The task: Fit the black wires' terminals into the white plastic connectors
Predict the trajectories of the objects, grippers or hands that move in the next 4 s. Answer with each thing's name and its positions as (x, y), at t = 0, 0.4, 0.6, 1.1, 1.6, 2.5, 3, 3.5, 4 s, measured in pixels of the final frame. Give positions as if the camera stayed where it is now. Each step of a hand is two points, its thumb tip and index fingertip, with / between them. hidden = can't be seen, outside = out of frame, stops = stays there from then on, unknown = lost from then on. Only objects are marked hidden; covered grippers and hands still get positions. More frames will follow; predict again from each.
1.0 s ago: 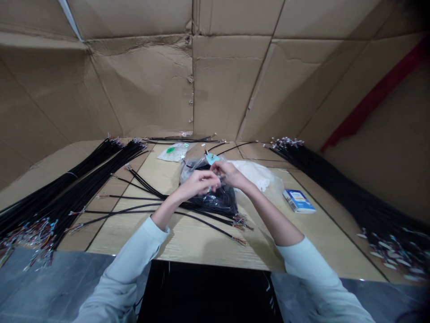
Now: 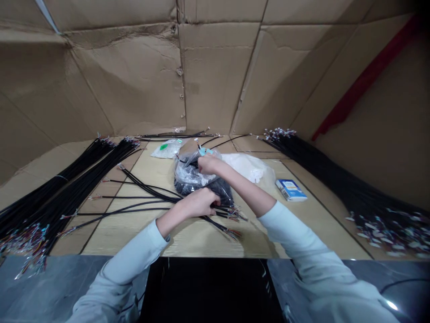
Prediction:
bunch of black wires: (176, 199) (175, 198) (175, 198) (170, 193) (169, 183) (169, 186) stops
short black sleeve tubes: hidden hidden (209, 153) hidden hidden hidden hidden hidden (238, 172)
right hand: (203, 171)/(200, 169) (203, 164)/(200, 164) (212, 157)/(205, 155) (216, 185)/(226, 195) (218, 211)/(217, 211) (235, 162)/(237, 161) (240, 171)/(238, 173) (245, 189)/(245, 190) (224, 175)/(225, 177)

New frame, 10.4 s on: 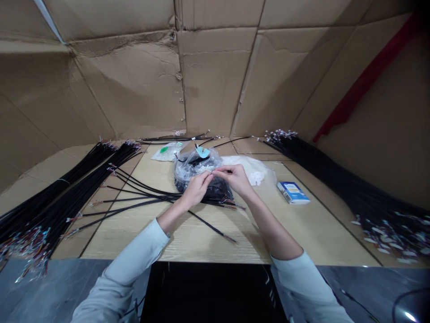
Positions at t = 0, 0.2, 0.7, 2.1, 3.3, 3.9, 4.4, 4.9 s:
right hand: (213, 172)/(212, 173) (213, 173)/(211, 175) (213, 172)/(211, 172) (214, 169)/(213, 169) (214, 170)/(214, 168) stops

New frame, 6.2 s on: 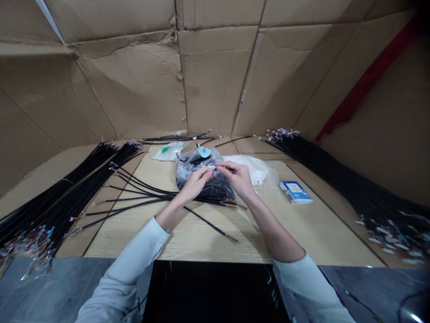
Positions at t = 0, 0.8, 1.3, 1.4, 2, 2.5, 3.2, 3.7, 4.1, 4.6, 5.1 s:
short black sleeve tubes: (224, 169) (219, 173) (221, 169) (221, 169) (218, 170) (216, 172) (215, 170) (212, 173) (212, 171) (213, 169) hidden
left hand: (213, 171)/(215, 177) (209, 179)/(206, 167) (213, 175)/(211, 185) (213, 176)/(211, 186) (213, 175)/(213, 180) (213, 176)/(211, 185) (212, 174)/(209, 183) (209, 178)/(208, 180) (211, 174)/(206, 186) (208, 175)/(209, 168) (208, 175)/(208, 164)
right hand: (217, 167)/(214, 166) (211, 172)/(210, 173) (216, 169)/(214, 170) (216, 170)/(214, 171) (217, 165)/(216, 173) (215, 167)/(210, 171) (214, 166)/(212, 171) (213, 168)/(211, 172) (211, 169)/(206, 172) (218, 162)/(213, 164) (212, 167)/(211, 169)

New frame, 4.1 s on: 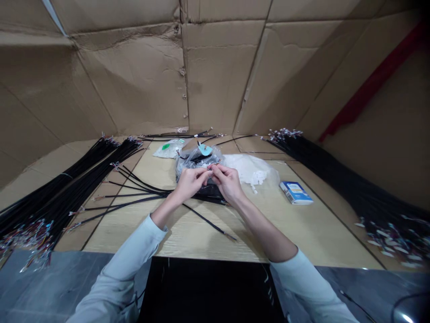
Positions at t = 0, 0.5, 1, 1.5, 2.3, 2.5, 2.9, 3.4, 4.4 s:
left hand: (212, 173)/(206, 184) (208, 173)/(210, 166) (209, 173)/(209, 162) (208, 172)/(213, 161) (209, 171)/(215, 166) (211, 168)/(212, 171) (211, 170)/(214, 171) (206, 168)/(208, 171) (208, 170)/(211, 175)
right hand: (212, 167)/(207, 170) (219, 160)/(214, 163) (214, 165)/(212, 167) (225, 168)/(222, 163) (221, 164)/(219, 161) (221, 164)/(220, 161) (221, 164)/(220, 161) (214, 169)/(215, 168) (214, 170)/(212, 169)

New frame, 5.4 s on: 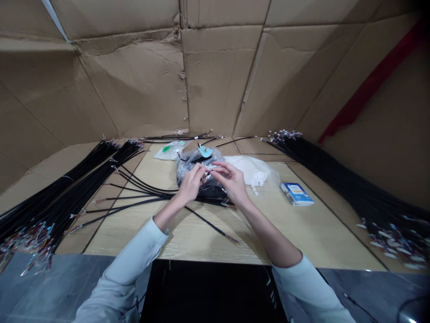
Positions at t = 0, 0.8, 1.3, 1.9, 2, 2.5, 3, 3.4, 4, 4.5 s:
left hand: (205, 167)/(207, 175) (213, 175)/(213, 177) (212, 174)/(212, 180) (212, 177)/(214, 179) (213, 176)/(214, 181) (215, 175)/(213, 181) (214, 180)/(210, 168) (213, 179)/(210, 178) (215, 179)/(211, 170) (215, 174)/(215, 173)
right hand: (211, 172)/(212, 163) (221, 166)/(224, 159) (220, 165)/(218, 163) (217, 166)/(215, 166) (217, 166)/(215, 167) (217, 167)/(213, 166) (224, 162)/(221, 162) (220, 165)/(218, 163) (211, 171)/(210, 171) (212, 170)/(211, 170)

